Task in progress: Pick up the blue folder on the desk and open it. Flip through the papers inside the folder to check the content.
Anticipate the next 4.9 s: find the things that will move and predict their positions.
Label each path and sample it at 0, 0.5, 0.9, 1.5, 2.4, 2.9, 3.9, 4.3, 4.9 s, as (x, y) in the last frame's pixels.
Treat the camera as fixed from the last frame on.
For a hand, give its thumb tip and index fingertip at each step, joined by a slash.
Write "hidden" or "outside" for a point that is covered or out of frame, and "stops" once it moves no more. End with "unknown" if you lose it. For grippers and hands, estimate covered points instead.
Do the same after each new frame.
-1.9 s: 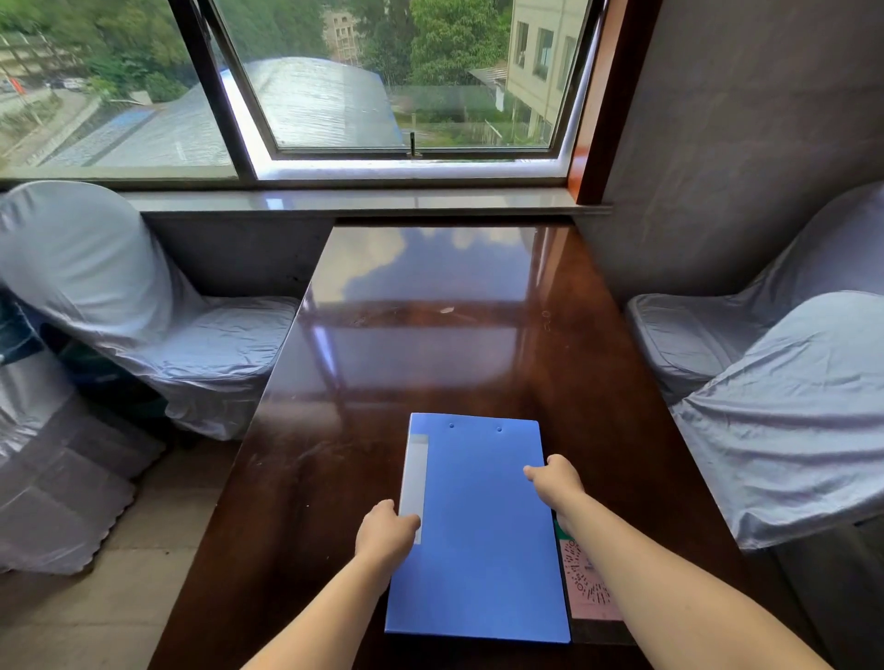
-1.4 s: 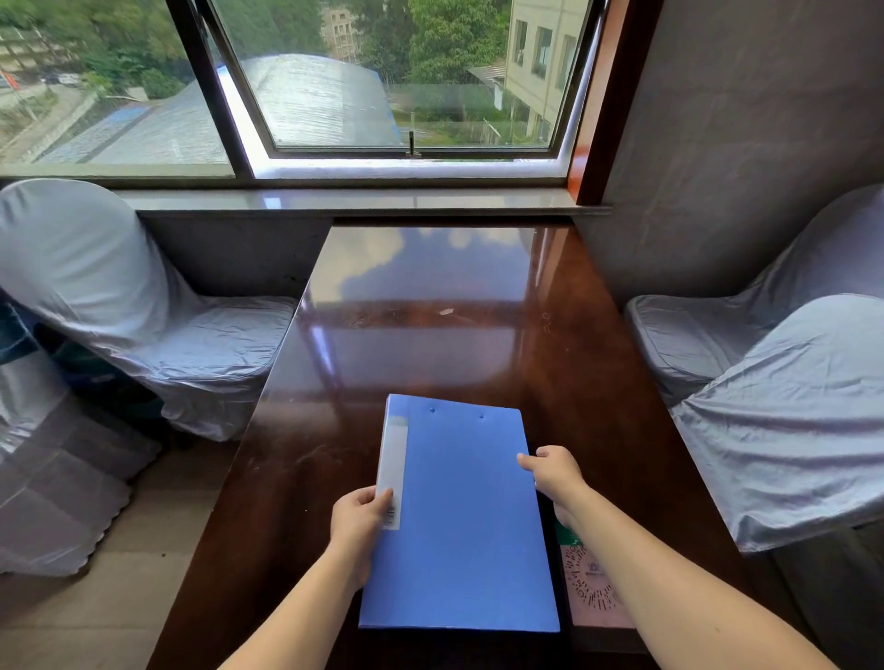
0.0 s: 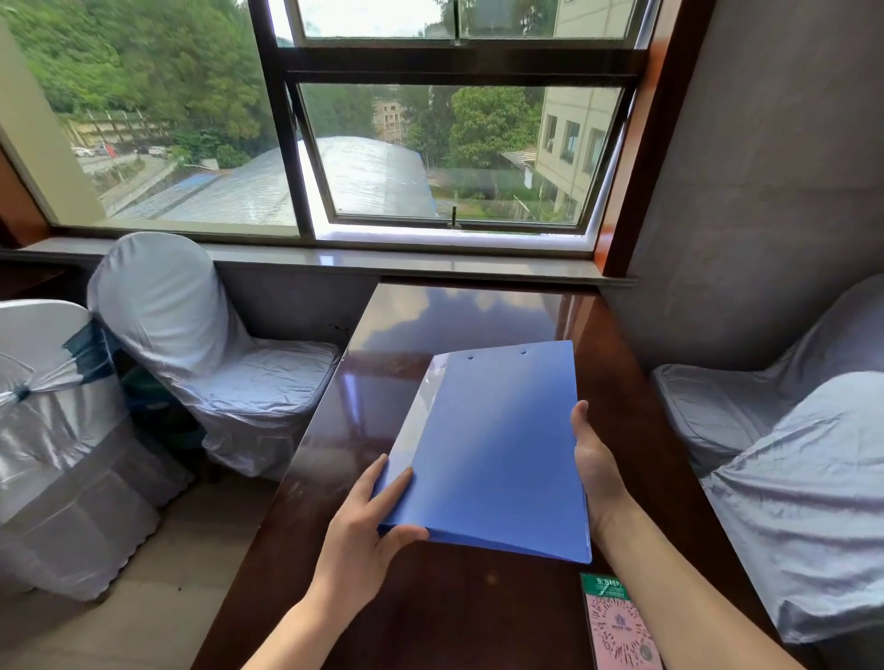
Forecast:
blue folder: (490, 446) (473, 435) (467, 430) (481, 446) (466, 427) (413, 437) (399, 417) (367, 397) (362, 387)
clipped drink menu pages: hidden (491, 501) (487, 486) (487, 538) (493, 501) (498, 442) (519, 391) (480, 377) (469, 359)
left hand: (432, 521)/(404, 475) (380, 486)/(381, 463) (370, 475)/(373, 457) (379, 519)/(388, 476) (412, 497)/(423, 451) (368, 448)/(386, 443) (415, 527)/(422, 508) (390, 513)/(400, 518) (393, 493)/(404, 494)
right hand: (575, 403)/(516, 415) (557, 398)/(507, 406) (560, 394)/(500, 408) (530, 419)/(512, 414) (504, 435)/(510, 388) (544, 419)/(542, 402) (572, 356)/(562, 339) (565, 375)/(569, 350) (487, 489)/(504, 413)

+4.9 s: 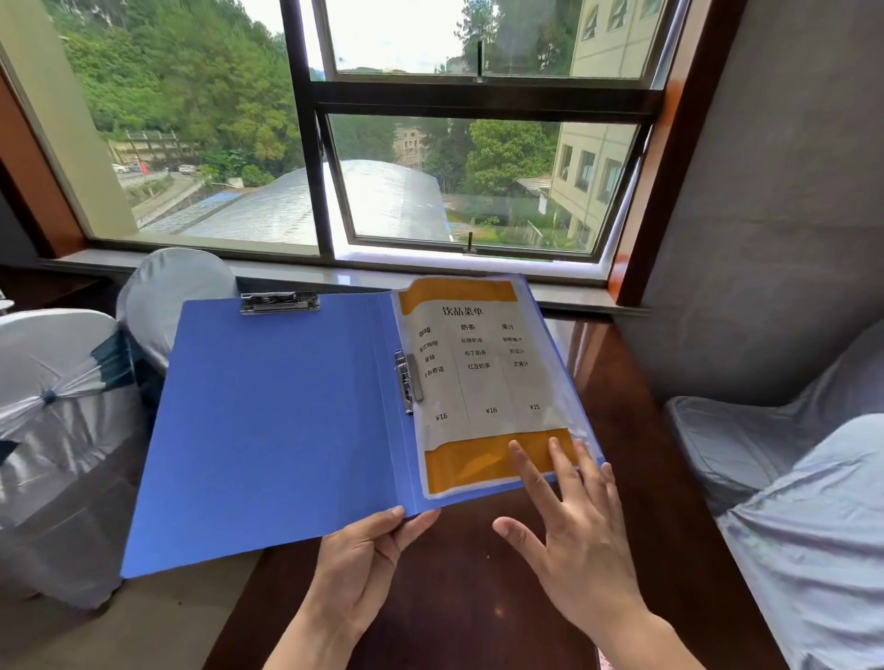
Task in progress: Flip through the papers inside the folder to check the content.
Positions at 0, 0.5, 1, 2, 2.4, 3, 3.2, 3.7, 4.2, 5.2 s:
blue folder: (380, 407) (400, 415) (388, 420) (384, 421) (396, 418) (403, 414) (404, 412) (386, 420) (390, 434) (397, 414)
clipped drink menu pages: (486, 384) (497, 386) (490, 398) (488, 406) (504, 389) (486, 388) (475, 383) (471, 385) (442, 407) (482, 393)
left hand: (406, 514)/(417, 516) (423, 526)/(415, 482) (437, 541)/(428, 491) (431, 529)/(418, 473) (429, 513)/(416, 460) (435, 518)/(424, 465) (435, 515)/(422, 459) (431, 538)/(419, 472) (427, 544)/(426, 488) (422, 516)/(413, 460)
right hand: (501, 515)/(519, 440) (465, 494)/(495, 414) (447, 436)/(490, 363) (504, 445)/(514, 397) (553, 469)/(583, 434) (493, 469)/(518, 420) (487, 463)/(496, 405) (509, 366)/(531, 362) (511, 355)/(448, 361) (556, 480)/(584, 429)

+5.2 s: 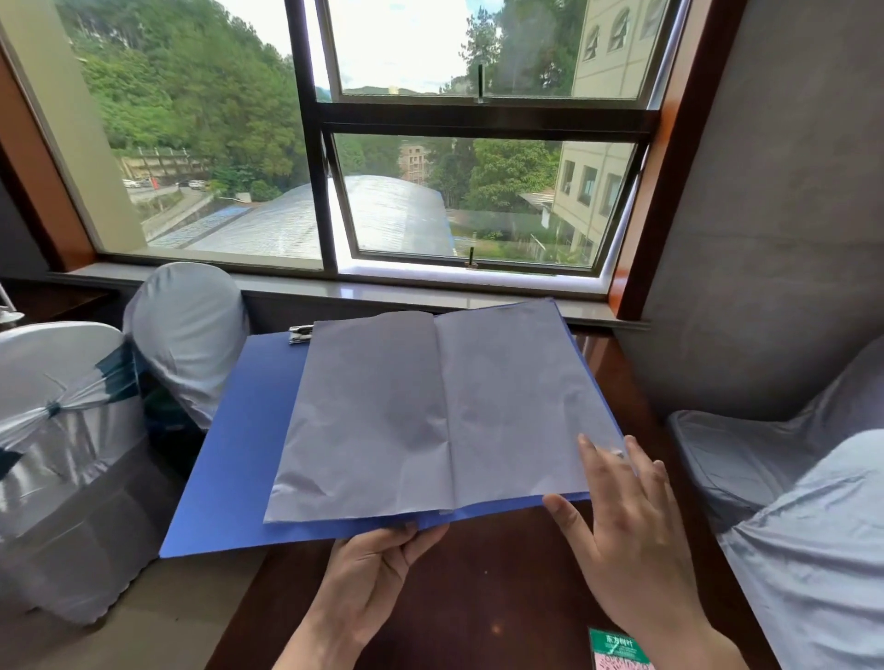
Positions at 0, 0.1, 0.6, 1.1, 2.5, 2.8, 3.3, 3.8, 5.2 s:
blue folder: (394, 428) (400, 429) (418, 432) (395, 437) (413, 433) (412, 437) (417, 448) (402, 449) (433, 468)
clipped drink menu pages: (477, 407) (483, 410) (477, 411) (473, 421) (455, 427) (457, 433) (459, 445) (449, 451) (453, 465)
left hand: (417, 530)/(409, 474) (419, 529)/(411, 473) (430, 543)/(423, 477) (426, 556)/(412, 484) (420, 552)/(409, 489) (411, 555)/(402, 489) (399, 562)/(392, 495) (384, 563)/(378, 494) (341, 499)/(400, 462)
right hand: (548, 494)/(578, 444) (535, 499)/(570, 435) (483, 492)/(511, 415) (538, 390)/(524, 395) (487, 459)/(476, 429) (572, 430)/(577, 395) (589, 399)/(586, 398) (570, 421)/(575, 387) (589, 426)/(565, 420)

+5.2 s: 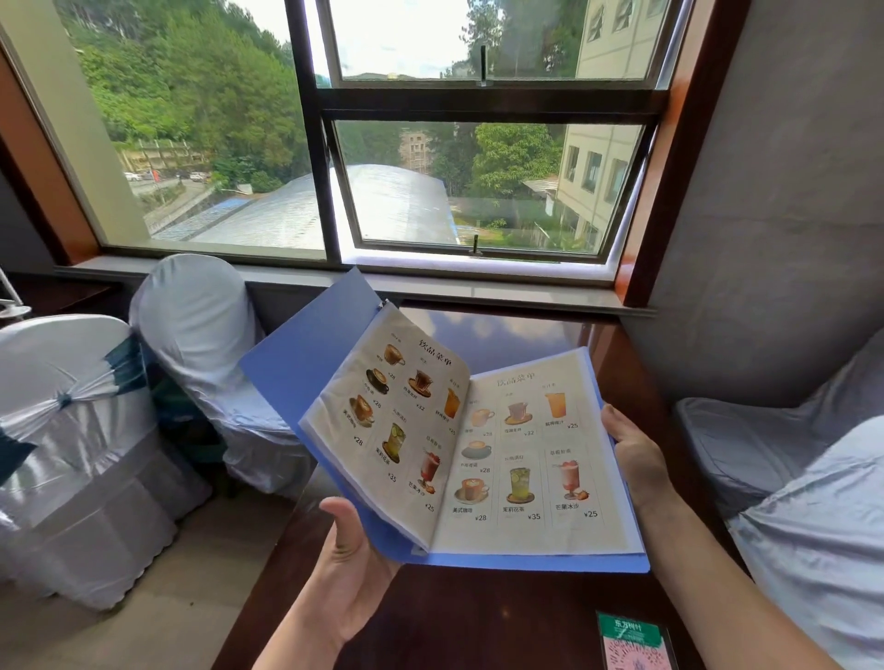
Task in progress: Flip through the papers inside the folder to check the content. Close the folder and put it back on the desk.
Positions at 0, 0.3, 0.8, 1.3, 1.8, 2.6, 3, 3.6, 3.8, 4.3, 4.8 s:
blue folder: (442, 456) (444, 456) (468, 473) (506, 484) (504, 494) (494, 573) (488, 574) (481, 577) (480, 574) (501, 593) (518, 600)
clipped drink menu pages: (463, 453) (466, 453) (500, 473) (520, 562) hidden hidden hidden hidden hidden hidden hidden
pink and green QR code card: (634, 651) (634, 651) (634, 651) (634, 651) (634, 651) (634, 651) (634, 651) (647, 646) (652, 649) (658, 650) (667, 658)
left hand: (351, 487)/(409, 450) (372, 486)/(414, 463) (403, 514)/(422, 484) (443, 585)/(443, 526) (457, 604)/(446, 537) (449, 629)/(435, 581) (451, 636)/(440, 593) (481, 619)/(478, 564) (488, 644)/(483, 580) outside/(503, 604) outside/(520, 612)
right hand: (599, 413)/(574, 407) (595, 416)/(564, 407) (588, 420)/(558, 409) (586, 421)/(557, 412) (565, 457)/(556, 443) (542, 554)/(537, 538) (543, 559)/(542, 538) (641, 655)/(633, 627) outside/(632, 638) outside/(632, 651) outside/(633, 653)

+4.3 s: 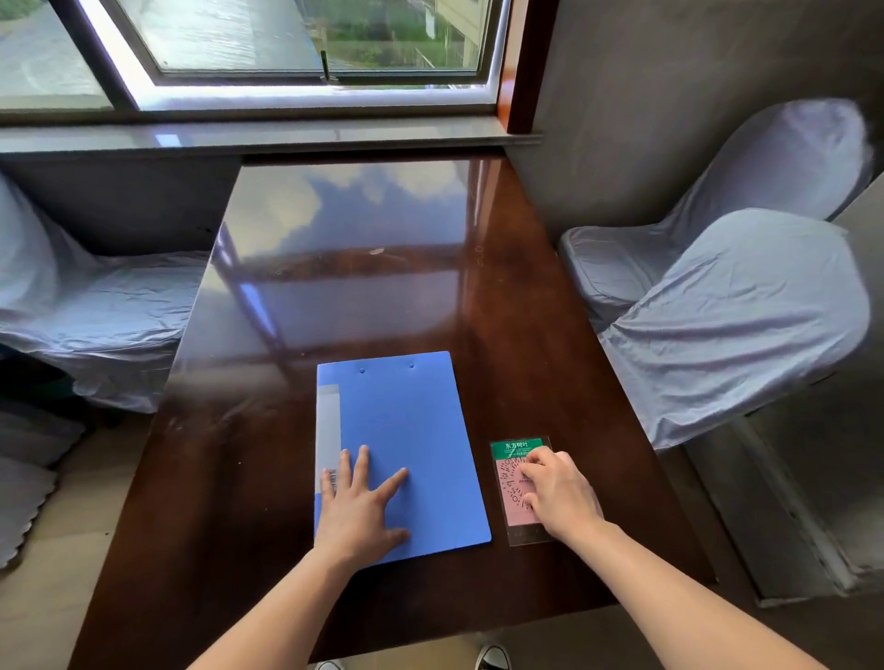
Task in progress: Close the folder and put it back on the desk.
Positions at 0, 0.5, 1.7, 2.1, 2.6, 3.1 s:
blue folder: (398, 453) (415, 455) stops
left hand: (409, 526)/(401, 462) (423, 527)/(418, 464) (426, 525)/(422, 462) (420, 509)/(422, 455) (416, 519)/(414, 463) (414, 511)/(410, 458)

